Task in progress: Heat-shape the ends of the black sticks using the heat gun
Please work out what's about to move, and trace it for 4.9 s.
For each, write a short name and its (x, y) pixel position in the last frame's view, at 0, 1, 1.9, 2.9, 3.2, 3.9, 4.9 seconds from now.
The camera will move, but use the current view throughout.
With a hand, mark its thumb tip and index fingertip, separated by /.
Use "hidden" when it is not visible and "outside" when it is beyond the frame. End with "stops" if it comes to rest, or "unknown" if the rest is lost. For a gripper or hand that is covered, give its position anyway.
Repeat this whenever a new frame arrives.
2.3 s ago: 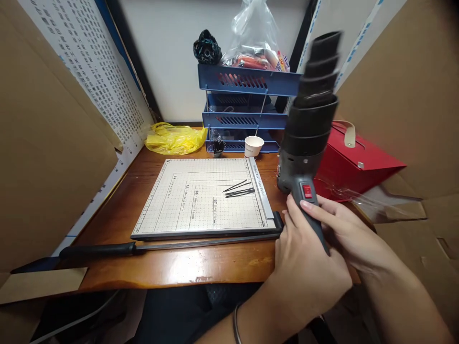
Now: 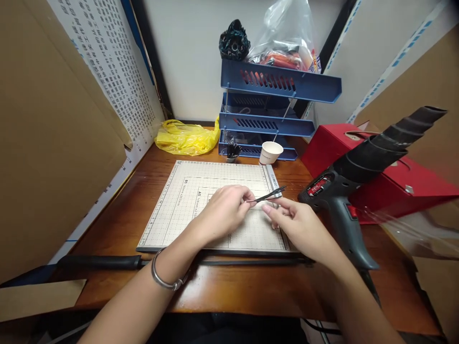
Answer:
bunch of thin black sticks: (264, 197) (261, 185) (262, 192) (268, 196) (261, 209) (257, 210) (257, 187)
left hand: (253, 201)/(253, 206) (260, 201)/(266, 210) (268, 208)/(271, 213) (274, 212)/(273, 216) (257, 198)/(253, 201) (257, 196)/(251, 199) (264, 201)/(265, 206)
right hand: (261, 205)/(262, 209) (256, 192)/(257, 211) (257, 204)/(264, 217) (259, 199)/(266, 219) (252, 212)/(253, 232) (249, 218)/(251, 233) (260, 195)/(257, 182)

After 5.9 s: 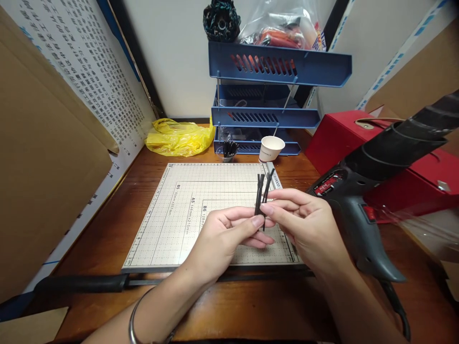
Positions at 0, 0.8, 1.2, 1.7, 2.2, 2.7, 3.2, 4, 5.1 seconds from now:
bunch of thin black sticks: (262, 199) (263, 201) (266, 203) (264, 204) (263, 202) (262, 206) (261, 208) (267, 210) (270, 208)
left hand: (271, 219)/(274, 217) (274, 217)/(273, 220) (272, 222)/(276, 224) (272, 218)/(280, 221) (271, 217)/(272, 218) (277, 222)/(280, 228) (278, 225)/(279, 231) (283, 229)/(280, 231) (283, 230)/(275, 233)
right hand: (256, 215)/(264, 198) (262, 205)/(267, 201) (263, 205)/(268, 198) (260, 211)/(266, 196) (260, 202)/(259, 200) (253, 215)/(259, 201) (257, 210)/(259, 204) (274, 201)/(270, 210) (264, 202)/(263, 215)

